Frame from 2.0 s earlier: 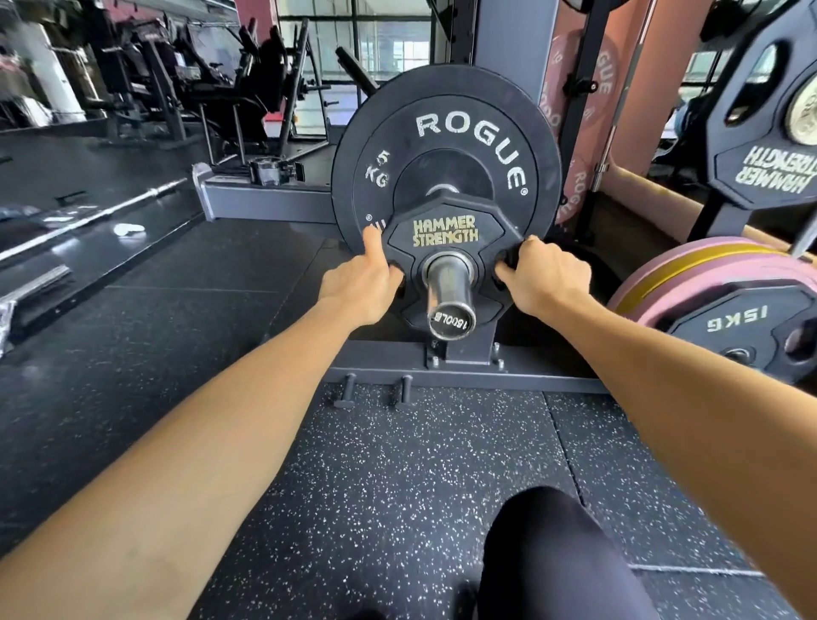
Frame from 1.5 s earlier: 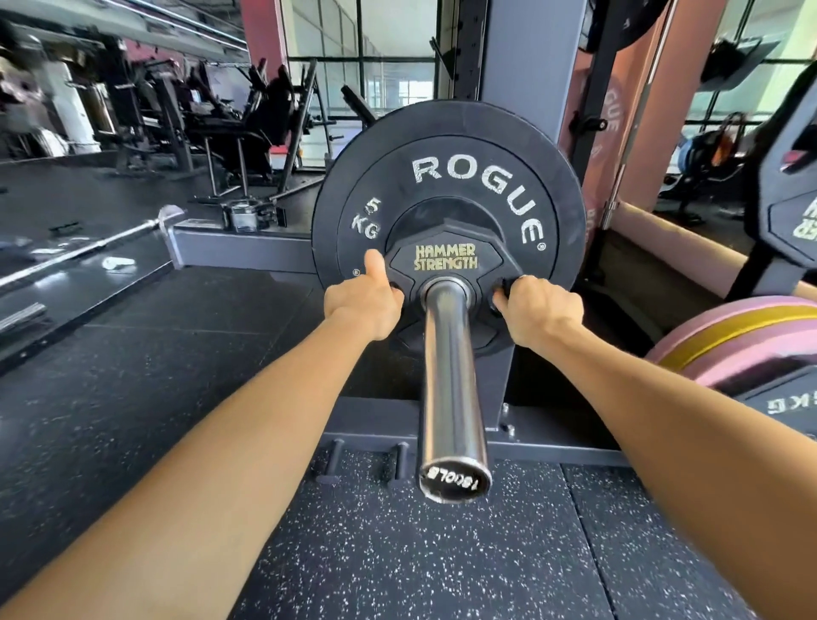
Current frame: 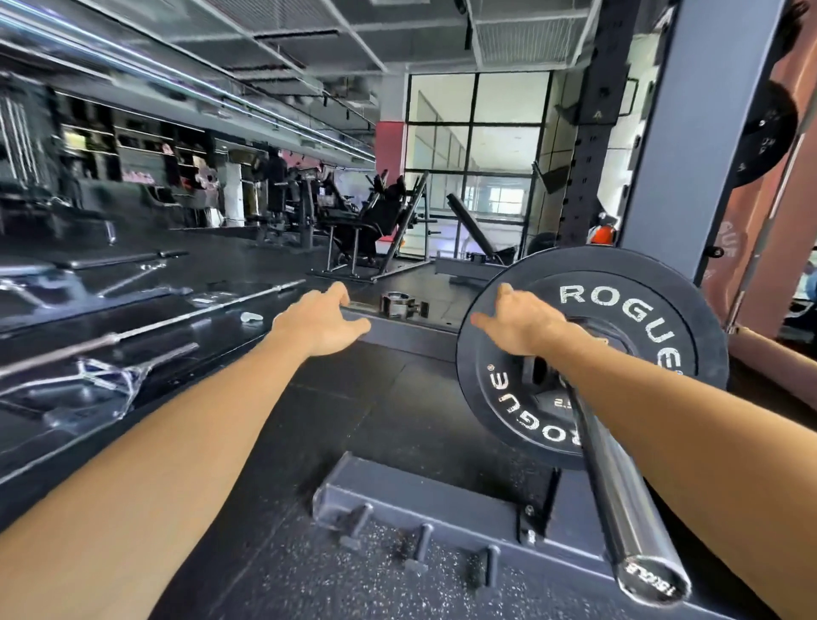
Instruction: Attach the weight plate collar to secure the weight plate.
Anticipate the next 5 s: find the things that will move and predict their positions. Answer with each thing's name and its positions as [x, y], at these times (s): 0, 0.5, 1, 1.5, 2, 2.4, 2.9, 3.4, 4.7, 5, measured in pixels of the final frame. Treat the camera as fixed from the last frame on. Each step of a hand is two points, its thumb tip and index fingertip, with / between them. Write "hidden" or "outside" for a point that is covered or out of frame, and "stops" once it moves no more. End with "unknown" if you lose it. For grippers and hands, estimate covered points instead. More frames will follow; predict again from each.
black barbell clamp collar: [400, 306] [400, 306] [403, 306] [388, 297] [463, 237] [619, 294] [686, 529] [674, 614] [591, 384] [587, 374]
left hand: [369, 321]/[347, 303] [382, 304]/[376, 291] [399, 314]/[396, 304] [379, 305]/[377, 295] [466, 214]/[445, 217] [619, 211]/[570, 240] [630, 459]/[643, 512] [613, 523]/[610, 559] [567, 357]/[550, 375] [553, 355]/[558, 378]
right hand: [473, 311]/[500, 302] [439, 282]/[443, 274] [427, 312]/[429, 308] [411, 300]/[414, 292] [503, 242]/[514, 225] [688, 268]/[679, 277] [759, 507]/[767, 527] [750, 599]/[756, 613] [621, 393]/[616, 398] [613, 381]/[613, 392]

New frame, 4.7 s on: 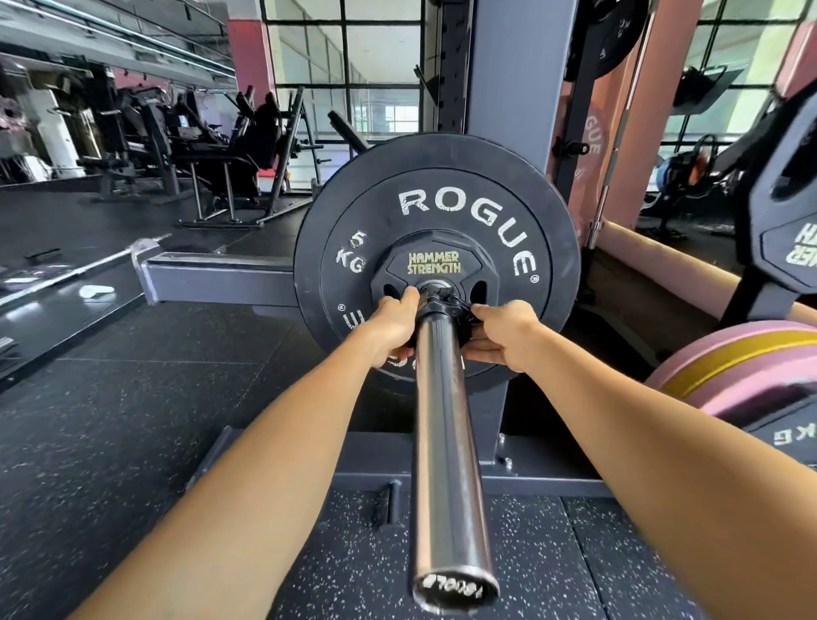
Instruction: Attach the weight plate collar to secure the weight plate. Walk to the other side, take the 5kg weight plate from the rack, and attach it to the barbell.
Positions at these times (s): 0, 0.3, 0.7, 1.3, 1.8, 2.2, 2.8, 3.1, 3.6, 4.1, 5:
black barbell clamp collar: [440, 309] [440, 298] [440, 295] [427, 297] [440, 297] [440, 297] [439, 297] [437, 294] [433, 304] stops
left hand: [411, 282]/[403, 306] [401, 282]/[412, 307] [403, 289]/[419, 310] [405, 289]/[419, 307] [444, 234]/[414, 284] [447, 258]/[432, 288] [434, 268]/[418, 292] [435, 262]/[412, 295] [395, 144]/[376, 167] [230, 254]/[154, 377] outside
right hand: [472, 312]/[467, 320] [468, 299]/[468, 312] [480, 278]/[479, 295] [425, 268]/[434, 284] [471, 310]/[471, 324] [463, 323]/[457, 326] [468, 321]/[460, 320] [469, 300]/[461, 312] [452, 116]/[465, 163] [418, 339]/[466, 404] outside

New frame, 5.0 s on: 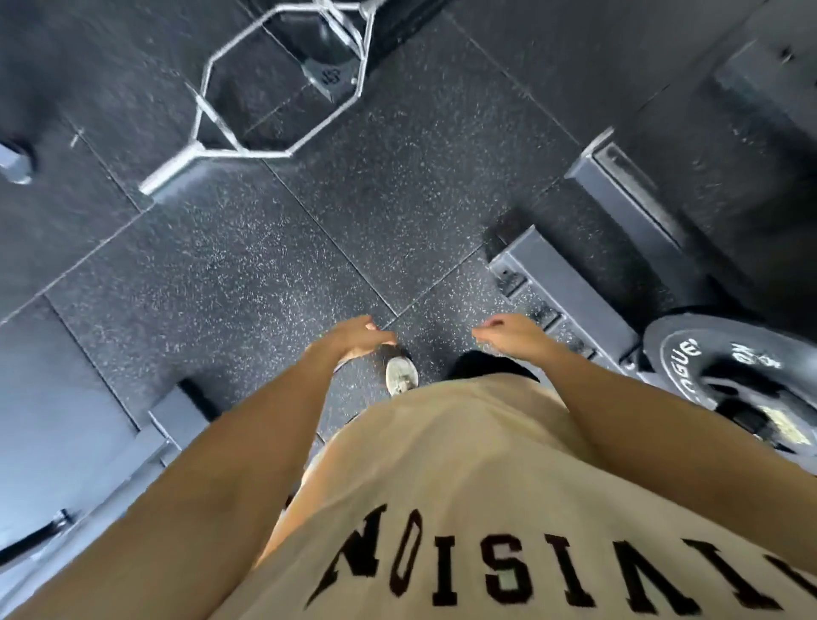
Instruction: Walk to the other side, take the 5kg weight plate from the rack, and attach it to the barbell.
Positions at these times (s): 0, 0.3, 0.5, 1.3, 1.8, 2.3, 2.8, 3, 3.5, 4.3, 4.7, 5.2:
left hand: [399, 332]/[375, 322] [400, 209]/[382, 211] [412, 110]/[395, 118] outside outside outside outside outside outside outside outside outside
right hand: [470, 327]/[482, 335] [461, 204]/[474, 220] [480, 113]/[489, 133] outside outside outside outside outside outside outside outside outside

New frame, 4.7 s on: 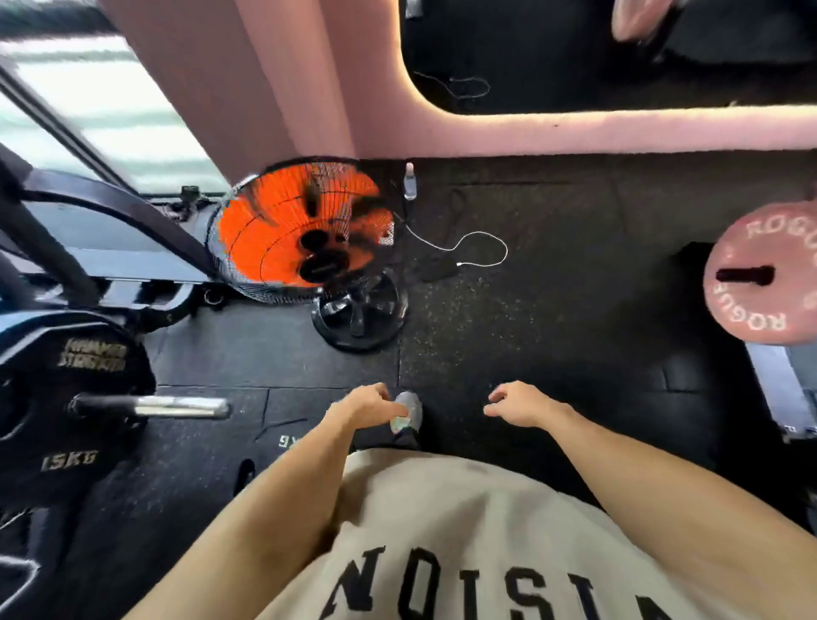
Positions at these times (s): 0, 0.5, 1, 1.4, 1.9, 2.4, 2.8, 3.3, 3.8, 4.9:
left hand: [410, 411]/[390, 409] [448, 229]/[434, 230] [553, 136]/[540, 140] [632, 134]/[628, 139] outside outside outside outside outside outside
right hand: [483, 411]/[489, 402] [504, 245]/[508, 250] [596, 166]/[601, 177] [656, 189]/[659, 207] outside outside unknown

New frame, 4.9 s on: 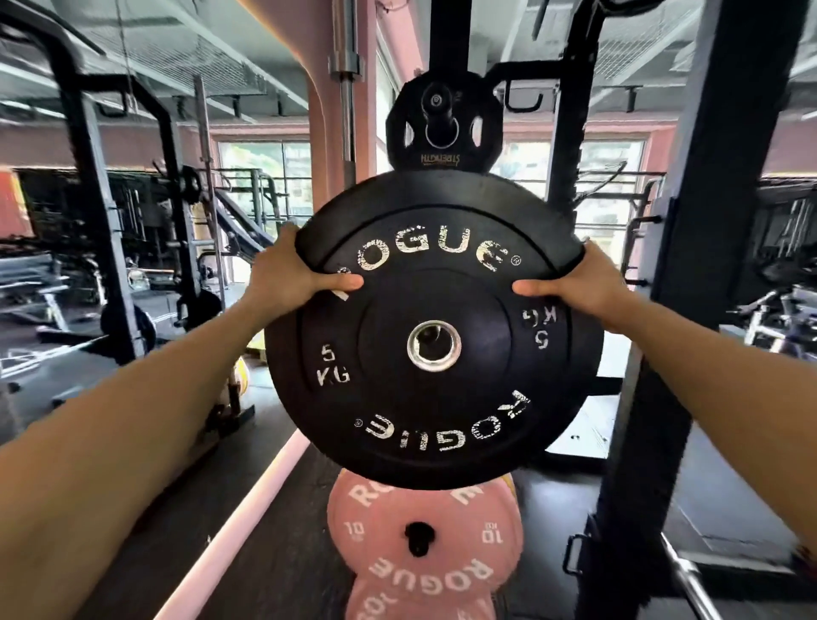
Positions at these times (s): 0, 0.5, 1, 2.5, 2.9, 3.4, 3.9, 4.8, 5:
black 5kg Rogue bumper plate: [434, 340] [501, 380] outside outside outside outside outside outside outside
left hand: [362, 277]/[312, 245] [410, 295]/[320, 237] outside/[709, 269] outside outside outside outside outside outside
right hand: [515, 286]/[545, 259] [689, 318]/[681, 256] outside outside outside outside outside outside outside

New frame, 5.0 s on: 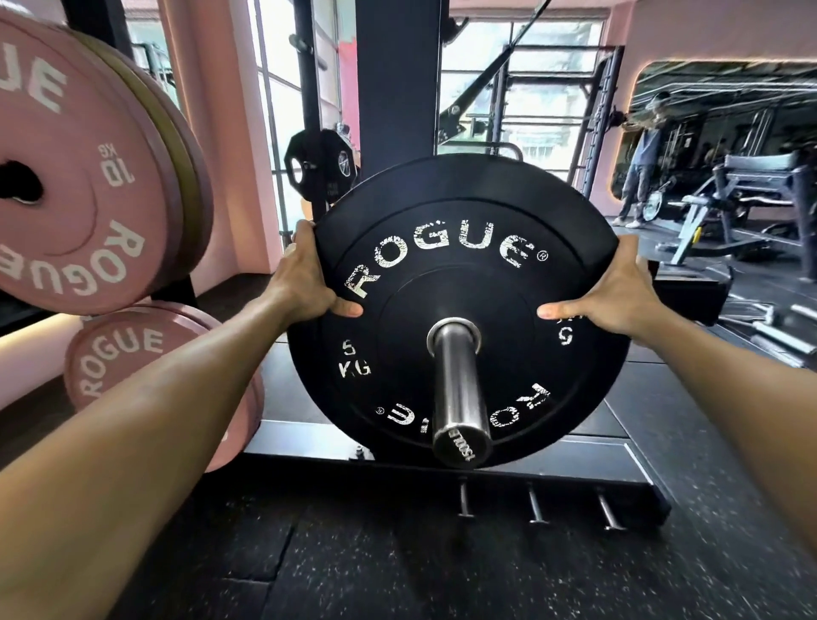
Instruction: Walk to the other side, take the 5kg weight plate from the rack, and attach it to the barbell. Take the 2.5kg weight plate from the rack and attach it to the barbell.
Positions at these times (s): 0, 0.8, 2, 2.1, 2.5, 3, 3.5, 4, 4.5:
black 5kg Rogue bumper plate: [454, 327] [452, 284] [447, 287] [447, 287] [447, 287] [447, 287] hidden hidden hidden
left hand: [362, 310]/[321, 242] [385, 268]/[354, 221] [403, 262]/[383, 234] [404, 249]/[379, 216] outside unknown
right hand: [536, 306]/[597, 250] [506, 262]/[552, 219] [497, 265]/[518, 241] [501, 251]/[522, 223] outside unknown

